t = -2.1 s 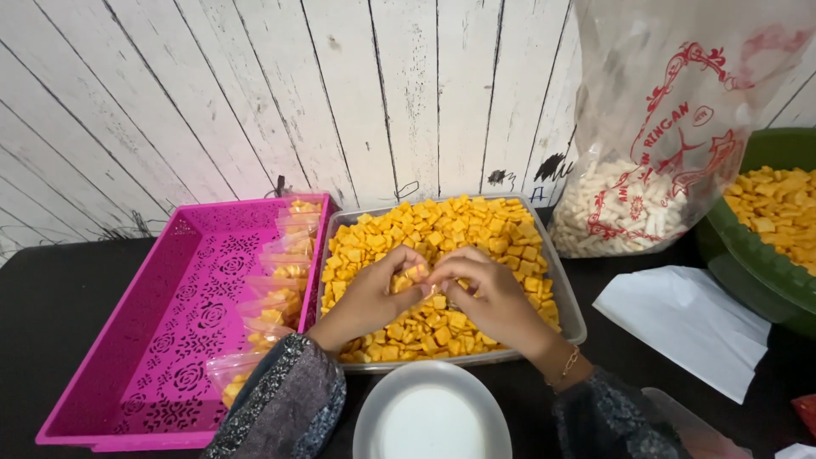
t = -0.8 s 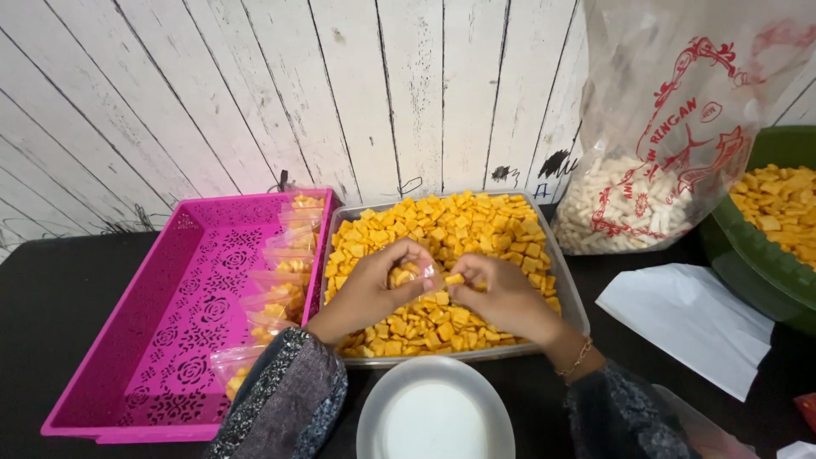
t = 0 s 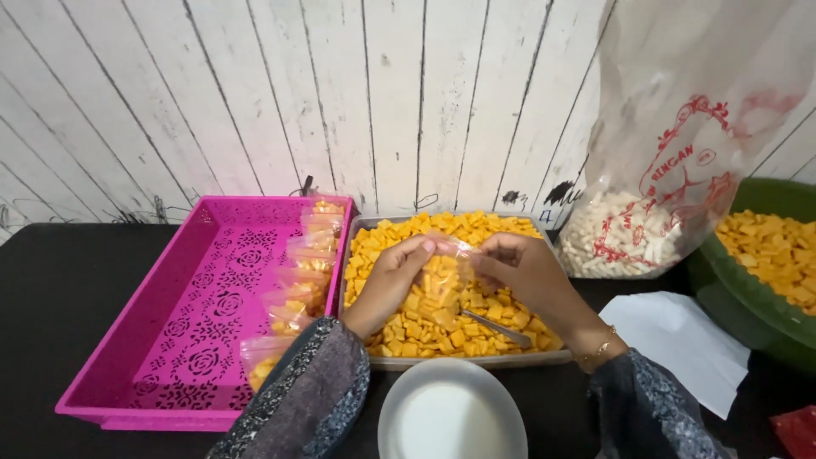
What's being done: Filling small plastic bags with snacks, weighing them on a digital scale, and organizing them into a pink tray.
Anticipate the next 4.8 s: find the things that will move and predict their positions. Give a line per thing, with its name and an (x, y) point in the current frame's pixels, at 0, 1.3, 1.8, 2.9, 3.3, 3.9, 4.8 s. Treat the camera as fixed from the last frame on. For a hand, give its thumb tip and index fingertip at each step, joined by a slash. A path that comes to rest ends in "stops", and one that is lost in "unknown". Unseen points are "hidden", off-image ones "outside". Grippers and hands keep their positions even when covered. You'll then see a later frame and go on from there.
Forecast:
small clear zip bag of yellow snacks: (442, 272) (363, 238) (267, 205) (287, 217) stops
small clear zip bag of yellow snacks: hidden hidden hidden hidden hidden (638, 416) (429, 231)
left hand: (432, 239)/(451, 240) (306, 180)/(339, 172) (270, 217)/(257, 212) (557, 446)/(563, 453) outside (618, 427)/(621, 416) (426, 243)/(430, 225)
right hand: (472, 262)/(473, 266) (371, 199)/(383, 197) (283, 194)/(283, 173) outside outside (668, 414)/(644, 416) (422, 242)/(428, 230)

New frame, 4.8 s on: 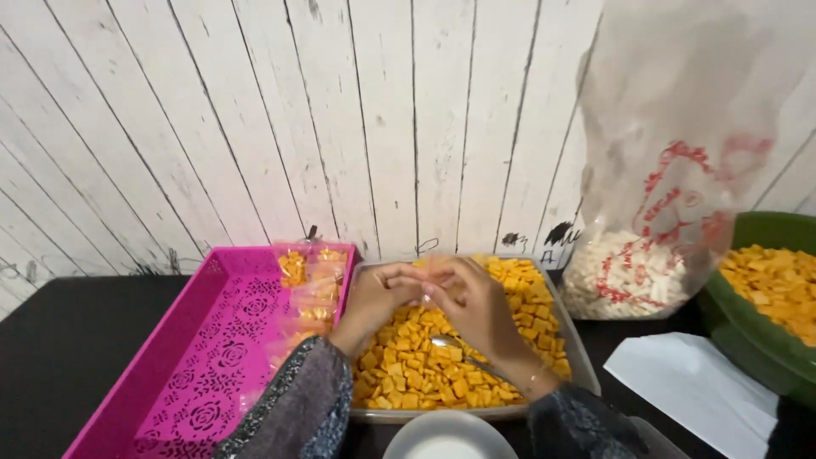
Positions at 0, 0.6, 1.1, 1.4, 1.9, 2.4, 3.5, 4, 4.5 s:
small clear zip bag of yellow snacks: (427, 279) (435, 307) (431, 303) (436, 302) (431, 290) (431, 321) (409, 293) (405, 292) (422, 302)
metal spoon: (468, 357) (468, 357) (468, 357) (468, 357) (468, 357) hidden (467, 327) (492, 297) (451, 291)
left hand: (425, 291)/(429, 273) (441, 309)/(443, 305) (442, 319)/(441, 306) (442, 309)/(439, 303) (419, 314)/(419, 303) (460, 340)/(441, 296) (438, 314)/(410, 280) (426, 307)/(400, 292) (452, 324)/(430, 295)
right hand: (421, 290)/(426, 279) (439, 299)/(438, 301) (439, 303)/(436, 300) (449, 296)/(443, 299) (455, 308)/(450, 304) (447, 320)/(450, 314) (473, 309)/(472, 314) (524, 261)/(517, 270) (458, 281)/(456, 291)

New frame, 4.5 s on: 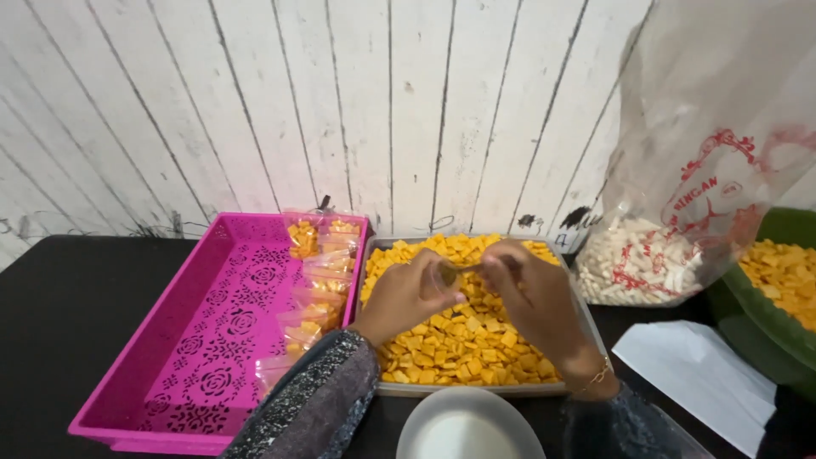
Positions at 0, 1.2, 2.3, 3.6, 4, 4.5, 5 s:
small clear zip bag of yellow snacks: (439, 278) (425, 263) (425, 265) (423, 271) (418, 261) (414, 262) (426, 272)
metal spoon: (468, 268) (517, 264) (500, 290) (456, 244) (500, 294) (483, 301) (481, 235)
left hand: (469, 302)/(446, 271) (446, 276)/(428, 258) (455, 277)/(435, 255) (457, 280)/(432, 258) (445, 275)/(420, 255) (443, 272)/(417, 250) (452, 287)/(432, 264)
right hand: (484, 259)/(480, 268) (552, 229)/(543, 241) (506, 256)/(511, 274) (473, 218)/(470, 233) (512, 266)/(515, 277) (503, 278)/(492, 290) (516, 204)/(505, 214)

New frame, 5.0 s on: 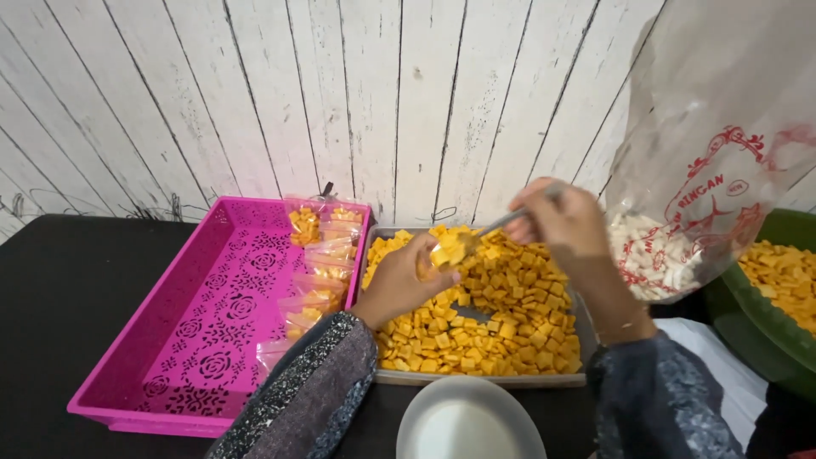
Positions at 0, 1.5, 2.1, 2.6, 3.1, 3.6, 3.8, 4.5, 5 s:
small clear zip bag of yellow snacks: (433, 263) (467, 417) (468, 425) (471, 428) (469, 433) (478, 360) (476, 319) (453, 297) (469, 426)
metal spoon: (491, 227) hidden (473, 318) stops
left hand: (460, 278)/(439, 255) (476, 344)/(496, 346) (370, 453)/(389, 434) (350, 457)/(372, 433) (366, 445)/(382, 427) (508, 386)/(478, 334) (491, 343)/(468, 297) (459, 316)/(436, 296) (422, 402)/(384, 303)
right hand: (528, 197)/(516, 207) (480, 393)/(482, 350) (503, 398)/(497, 379) (511, 386)/(510, 370) (494, 404)/(493, 395) (497, 337)/(493, 338) (523, 303)/(520, 299) (513, 317)/(511, 307) (502, 385)/(498, 380)

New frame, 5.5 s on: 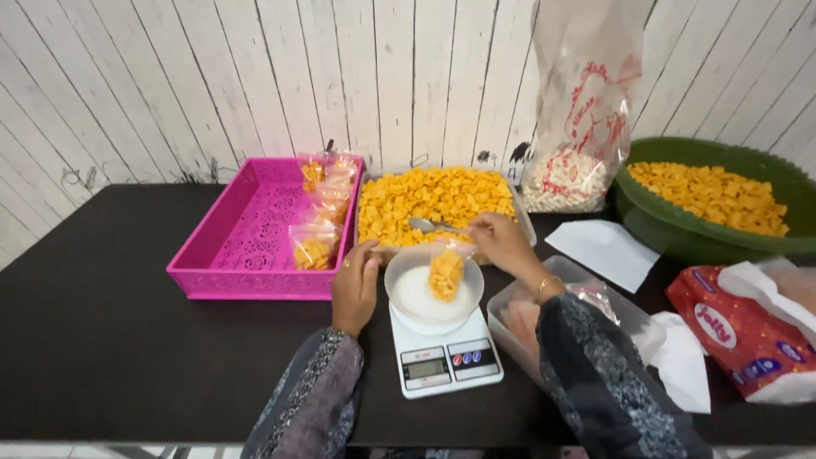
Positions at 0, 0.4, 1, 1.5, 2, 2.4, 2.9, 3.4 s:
small clear zip bag of yellow snacks: (447, 270) (450, 269) (447, 257) (426, 199) (311, 129) (305, 172) (311, 177) hidden
left hand: (372, 258)/(377, 239) (377, 260)/(383, 240) (442, 229)/(441, 210) (423, 178)/(422, 175) (286, 102)/(290, 85) (304, 183)/(298, 174) (302, 175)/(287, 163) (339, 153)/(336, 160)
right hand: (469, 231)/(468, 227) (470, 229)/(468, 232) (462, 234)/(460, 231) (445, 187)/(446, 187) (328, 115)/(332, 113) (307, 161)/(308, 162) (356, 158)/(363, 159) (510, 241)/(512, 241)

